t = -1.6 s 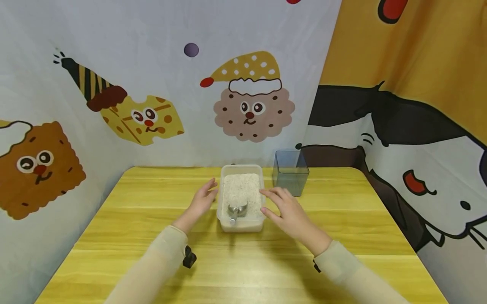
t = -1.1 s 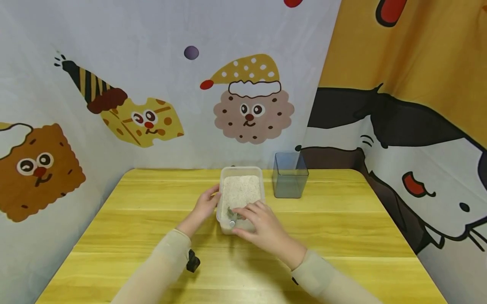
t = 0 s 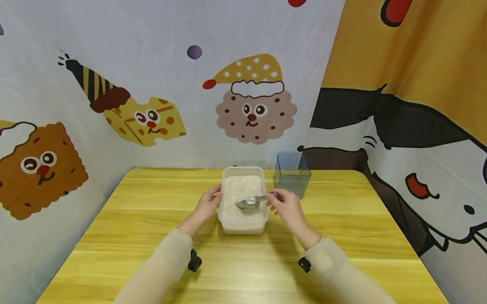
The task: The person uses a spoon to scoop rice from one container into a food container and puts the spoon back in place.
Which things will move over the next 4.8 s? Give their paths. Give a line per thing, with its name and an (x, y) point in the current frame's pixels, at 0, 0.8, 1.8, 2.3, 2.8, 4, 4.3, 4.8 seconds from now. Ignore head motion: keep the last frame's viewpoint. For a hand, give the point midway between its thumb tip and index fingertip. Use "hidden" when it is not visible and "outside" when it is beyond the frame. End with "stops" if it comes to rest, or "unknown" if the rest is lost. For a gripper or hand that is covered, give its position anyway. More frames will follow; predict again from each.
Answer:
metal scoop: (253, 202) (257, 193) (258, 192) (255, 194) (253, 195) (256, 190) (258, 190) (266, 181)
right hand: (267, 194) (265, 194) (272, 191) (269, 192) (268, 191) (282, 194) (284, 193) (294, 184)

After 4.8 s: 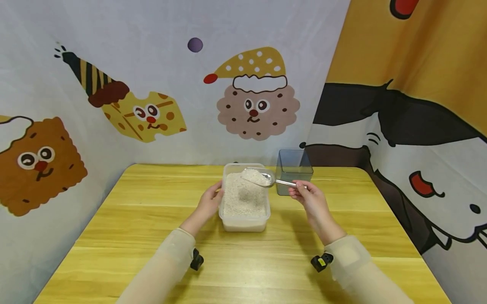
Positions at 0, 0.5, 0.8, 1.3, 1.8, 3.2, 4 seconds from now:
metal scoop: (268, 179) (289, 165) (303, 165) (316, 167) (321, 168) (319, 163) (311, 162)
right hand: (296, 182) (319, 172) (332, 172) (345, 175) (352, 171) (340, 164) (339, 170)

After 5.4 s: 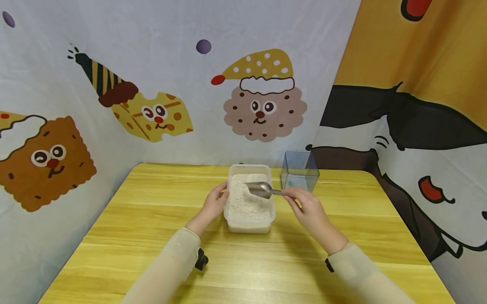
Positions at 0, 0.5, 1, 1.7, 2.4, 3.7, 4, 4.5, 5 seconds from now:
metal scoop: (266, 191) (266, 193) (266, 199) (261, 204) (258, 204) (260, 195) (263, 194) (265, 191) (269, 185)
right hand: (285, 197) (278, 199) (278, 201) (277, 201) (276, 200) (287, 198) (290, 197) (294, 195) (298, 190)

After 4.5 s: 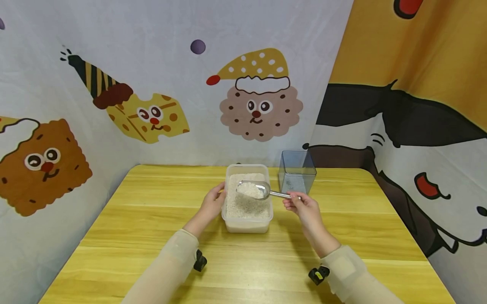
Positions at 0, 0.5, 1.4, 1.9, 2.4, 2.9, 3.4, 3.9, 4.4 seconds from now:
metal scoop: (263, 191) (266, 185) (293, 169) (310, 168) (322, 172) (327, 173) stops
right hand: (291, 194) (295, 189) (324, 177) (340, 178) (352, 181) (358, 182) (360, 180) stops

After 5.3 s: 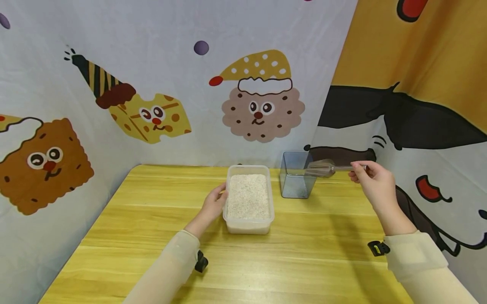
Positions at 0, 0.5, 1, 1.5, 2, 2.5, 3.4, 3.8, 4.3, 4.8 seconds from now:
metal scoop: (330, 168) (326, 164) (317, 168) (295, 173) (276, 180) (268, 184) (263, 184) (263, 192) (262, 197) (259, 199)
right hand: (355, 165) (354, 166) (348, 176) (327, 177) (301, 183) (285, 186) (273, 189) (274, 193) stops

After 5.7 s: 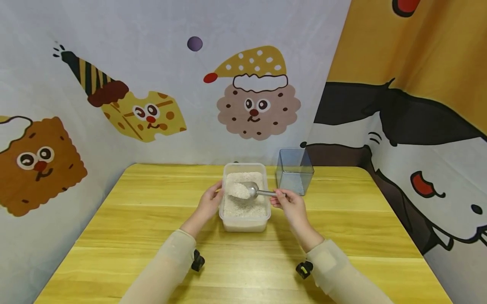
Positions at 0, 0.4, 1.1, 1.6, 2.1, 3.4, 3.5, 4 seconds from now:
metal scoop: (252, 191) (255, 187) (260, 187) (264, 182) (275, 172) (321, 167) (325, 168) (337, 173)
right hand: (277, 191) (283, 191) (287, 191) (294, 186) (306, 177) (355, 177) (358, 177) (372, 181)

